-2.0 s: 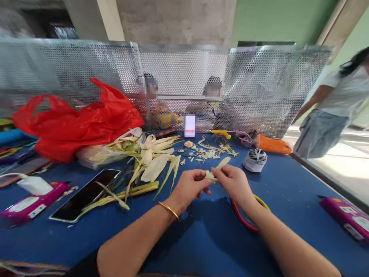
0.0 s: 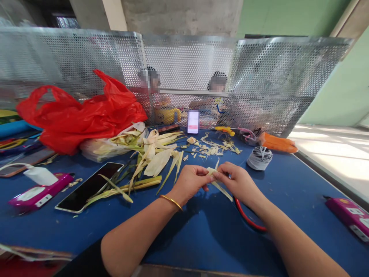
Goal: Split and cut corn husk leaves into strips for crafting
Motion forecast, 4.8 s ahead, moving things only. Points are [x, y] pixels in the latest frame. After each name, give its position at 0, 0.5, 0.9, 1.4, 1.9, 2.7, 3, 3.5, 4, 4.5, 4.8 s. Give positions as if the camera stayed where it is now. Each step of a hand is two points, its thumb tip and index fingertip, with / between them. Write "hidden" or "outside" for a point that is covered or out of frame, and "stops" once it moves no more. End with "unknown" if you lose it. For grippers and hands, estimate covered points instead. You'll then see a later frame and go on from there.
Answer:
pale woven corn husk strips: [212, 174] [220, 186] [220, 186] [212, 177] [203, 173] [203, 162] [206, 168] [209, 170] [214, 185] [218, 192] [215, 186]
left hand: [217, 178]/[215, 181] [223, 189]/[220, 194] [226, 191]/[220, 198] [219, 177]/[215, 186] [215, 169]/[214, 175] [205, 165]/[207, 164] [213, 165]/[207, 172] [211, 163]/[207, 177] [221, 180]/[219, 190] [228, 190]/[227, 200] [226, 183]/[224, 193]
right hand: [214, 173]/[220, 182] [215, 167]/[219, 175] [220, 159]/[222, 166] [216, 171]/[214, 178] [214, 177]/[208, 176] [216, 168]/[213, 161] [210, 174]/[216, 183] [218, 161]/[212, 171] [226, 157]/[229, 150] [213, 169]/[217, 176] [216, 164]/[216, 174]

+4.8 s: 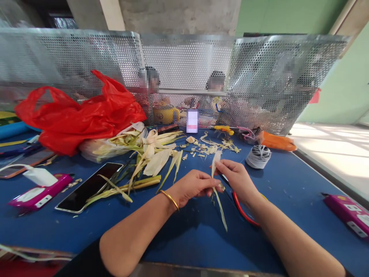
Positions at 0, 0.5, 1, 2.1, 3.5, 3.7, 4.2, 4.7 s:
pale woven corn husk strips: [214, 185] [211, 177] [205, 162] [200, 165] [212, 168] [206, 171] [205, 166] [209, 170]
left hand: [224, 181]/[222, 192] [215, 171]/[214, 183] [212, 165]/[212, 162] [208, 162]/[207, 164] [213, 162]/[216, 168] [210, 164]/[214, 168] [206, 163]/[212, 162] [208, 165]/[211, 166]
right hand: [214, 162]/[214, 173] [214, 170]/[217, 177] [213, 170]/[213, 175] [213, 167]/[213, 175] [222, 163]/[221, 169] [218, 165]/[217, 171] [212, 170]/[211, 168] [211, 172]/[214, 182]

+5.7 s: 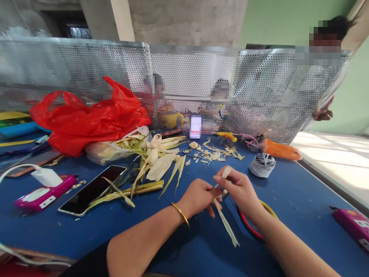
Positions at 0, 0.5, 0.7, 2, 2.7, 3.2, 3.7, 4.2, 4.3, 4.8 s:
pale woven corn husk strips: [220, 192] [205, 174] [204, 173] [213, 177] [210, 178] [215, 181] [218, 179] [215, 175] stops
left hand: [224, 188]/[222, 203] [210, 171]/[214, 174] [207, 167]/[213, 169] [218, 171]/[221, 176] [216, 172]/[217, 180] [222, 181]/[223, 189] [220, 178]/[218, 181] [217, 174]/[216, 174] [213, 170]/[212, 171] [215, 174]/[208, 172]
right hand: [215, 178]/[218, 184] [214, 183]/[209, 184] [212, 186]/[207, 186] [216, 174]/[218, 181] [216, 179]/[214, 180] [221, 176]/[220, 181] [221, 175]/[223, 181] [218, 174]/[219, 175] [220, 174]/[220, 171] [226, 170]/[227, 183]

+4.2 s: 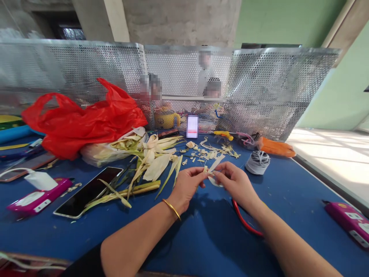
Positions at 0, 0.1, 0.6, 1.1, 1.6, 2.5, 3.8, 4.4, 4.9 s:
pale woven corn husk strips: [210, 173] [207, 170] [207, 171] [212, 173] [211, 175] [217, 189] [210, 179] [206, 172] [201, 172]
left hand: [212, 173]/[211, 172] [208, 169]/[207, 169] [210, 172]/[204, 171] [214, 175]/[207, 174] [215, 176]/[210, 177] [215, 193]/[219, 196] [212, 180]/[213, 186] [210, 171]/[207, 177] [207, 165]/[206, 171]
right hand: [213, 172]/[215, 173] [215, 172]/[215, 169] [220, 168]/[221, 181] [214, 175]/[217, 185] [214, 179]/[218, 188] [216, 168]/[220, 179] [214, 173]/[214, 180] [198, 193]/[198, 195] [213, 172]/[211, 166]

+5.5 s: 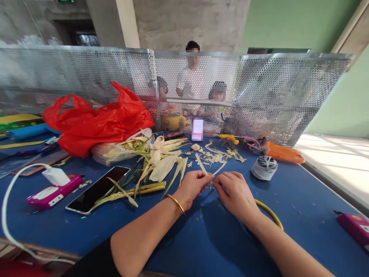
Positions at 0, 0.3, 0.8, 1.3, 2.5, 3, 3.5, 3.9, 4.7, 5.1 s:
pale woven corn husk strips: [211, 178] [216, 187] [221, 202] [211, 183] [208, 170] [210, 175] [219, 186] [219, 197] [212, 179] [209, 169]
left hand: [219, 175]/[212, 182] [223, 185]/[218, 193] [230, 197]/[218, 208] [220, 174]/[216, 188] [212, 171]/[214, 167] [215, 172]/[212, 179] [222, 184]/[221, 191] [226, 194]/[220, 206] [218, 175]/[217, 183] [216, 169]/[214, 169]
right hand: [215, 182]/[216, 189] [222, 173]/[221, 176] [219, 176]/[225, 184] [218, 179]/[219, 186] [222, 174]/[221, 171] [218, 178]/[224, 191] [220, 171]/[222, 180] [216, 180]/[218, 186] [225, 170]/[221, 170] [208, 184]/[211, 194]

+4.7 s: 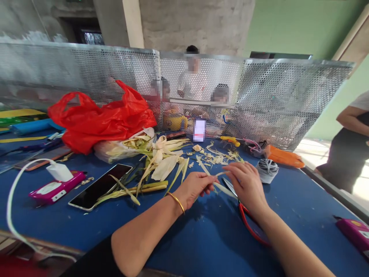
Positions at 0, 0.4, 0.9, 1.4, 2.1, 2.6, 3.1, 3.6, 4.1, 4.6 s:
pale woven corn husk strips: [214, 180] [212, 170] [211, 170] [212, 172] [213, 174] [223, 175] [227, 175] [223, 177] [222, 184] [222, 196]
left hand: [221, 176]/[219, 184] [219, 170]/[217, 170] [217, 174]/[215, 173] [218, 169]/[218, 174] [217, 172]/[217, 173] [221, 183]/[221, 172] [224, 177]/[224, 178] [228, 187]/[232, 181] [227, 181]/[226, 190] [228, 193]/[225, 208]
right hand: [228, 172]/[223, 171] [210, 184]/[213, 195] [221, 178]/[217, 179] [222, 176]/[222, 185] [222, 173]/[221, 173] [225, 170]/[224, 174] [226, 170]/[226, 176] [223, 173]/[224, 178] [222, 174]/[225, 182] [217, 180]/[219, 186]

